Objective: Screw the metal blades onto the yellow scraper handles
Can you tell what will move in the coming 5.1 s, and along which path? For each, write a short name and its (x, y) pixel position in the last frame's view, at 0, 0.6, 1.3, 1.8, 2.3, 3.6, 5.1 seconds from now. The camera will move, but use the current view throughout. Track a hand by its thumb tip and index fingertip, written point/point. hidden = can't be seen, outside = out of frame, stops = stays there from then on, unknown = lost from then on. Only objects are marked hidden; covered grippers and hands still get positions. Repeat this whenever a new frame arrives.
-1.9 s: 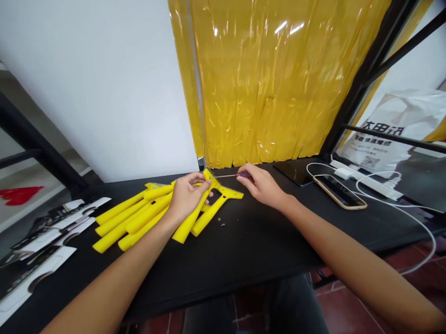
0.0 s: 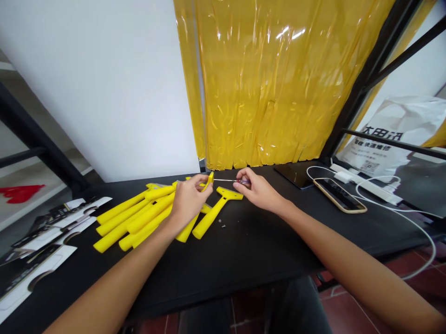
yellow scraper with metal blade: (194, 212) (194, 213) (194, 210) (187, 198) (188, 202) (195, 194) (191, 189)
small screwdriver: (235, 181) (234, 183) (234, 187) (224, 211) (221, 215) (254, 167) (245, 185)
left hand: (212, 184)/(212, 180) (212, 184)/(212, 178) (211, 183)/(212, 174) (205, 173)/(199, 169) (209, 177)/(203, 173) (209, 192)/(220, 187) (204, 188)/(215, 186)
right hand: (236, 184)/(238, 184) (235, 187)/(236, 191) (235, 184)/(242, 195) (225, 223)/(223, 218) (222, 225)/(222, 224) (243, 171)/(241, 175) (231, 190)/(231, 191)

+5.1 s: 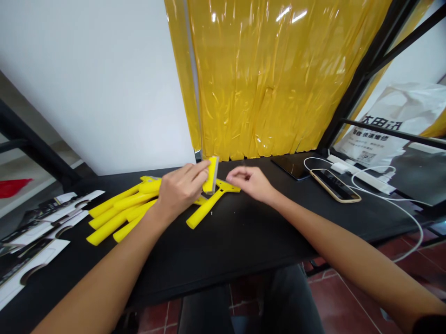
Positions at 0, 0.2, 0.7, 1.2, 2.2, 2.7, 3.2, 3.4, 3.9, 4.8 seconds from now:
yellow scraper with metal blade: (185, 181) (171, 176) (169, 178) (190, 202) (194, 207) (185, 200) (185, 201) (184, 202) (184, 203) (182, 200)
small screwdriver: (240, 176) (220, 209) (220, 208) (235, 178) (233, 165) (230, 178) (229, 181) (229, 181) (230, 178) (228, 173)
left hand: (198, 179)/(209, 177) (183, 173)/(197, 163) (192, 167)/(194, 147) (216, 180)/(210, 165) (221, 185)/(215, 172) (207, 176)/(200, 164) (207, 177)/(202, 165) (207, 180)/(206, 165) (205, 180)/(206, 166) (201, 176)/(199, 163)
right hand: (226, 181)/(226, 183) (215, 215)/(210, 211) (211, 216)/(211, 215) (224, 181)/(223, 181) (228, 175)/(225, 169) (231, 182)/(218, 175) (230, 184)/(219, 180) (230, 183)/(223, 180) (230, 181)/(224, 173) (230, 177)/(230, 176)

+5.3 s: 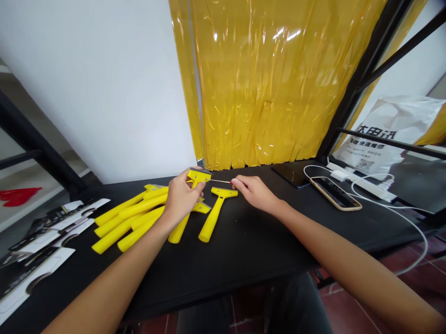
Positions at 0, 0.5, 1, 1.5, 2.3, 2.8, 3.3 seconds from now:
left hand: (205, 184)/(203, 171) (205, 184)/(204, 172) (206, 183)/(204, 172) (205, 182)/(206, 173) (204, 185)/(206, 184) (206, 182)/(206, 182) (206, 183)/(207, 175)
right hand: (233, 183)/(234, 189) (233, 184)/(232, 182) (234, 183)/(234, 185) (235, 184)/(233, 189) (233, 187)/(235, 193) (230, 187)/(235, 199) (228, 190)/(230, 197)

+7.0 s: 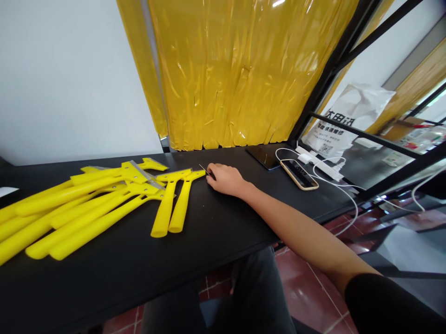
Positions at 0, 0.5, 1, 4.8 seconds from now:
right hand: (208, 176)/(210, 174) (207, 178)/(210, 175) (248, 152)/(259, 143) (228, 161)/(223, 157)

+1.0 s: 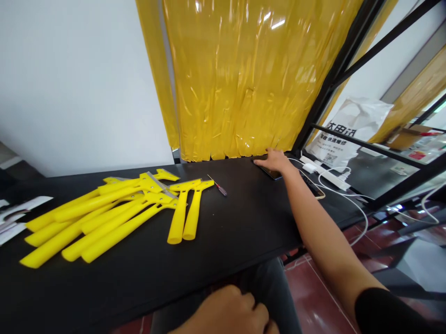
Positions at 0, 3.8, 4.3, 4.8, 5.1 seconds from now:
left hand: outside/(261, 331) (262, 320)/(253, 322) (259, 331)/(251, 330) unknown
right hand: (253, 162)/(264, 153) (235, 172)/(230, 168) (241, 172)/(246, 171) (258, 172)/(273, 168) (259, 170)/(270, 166)

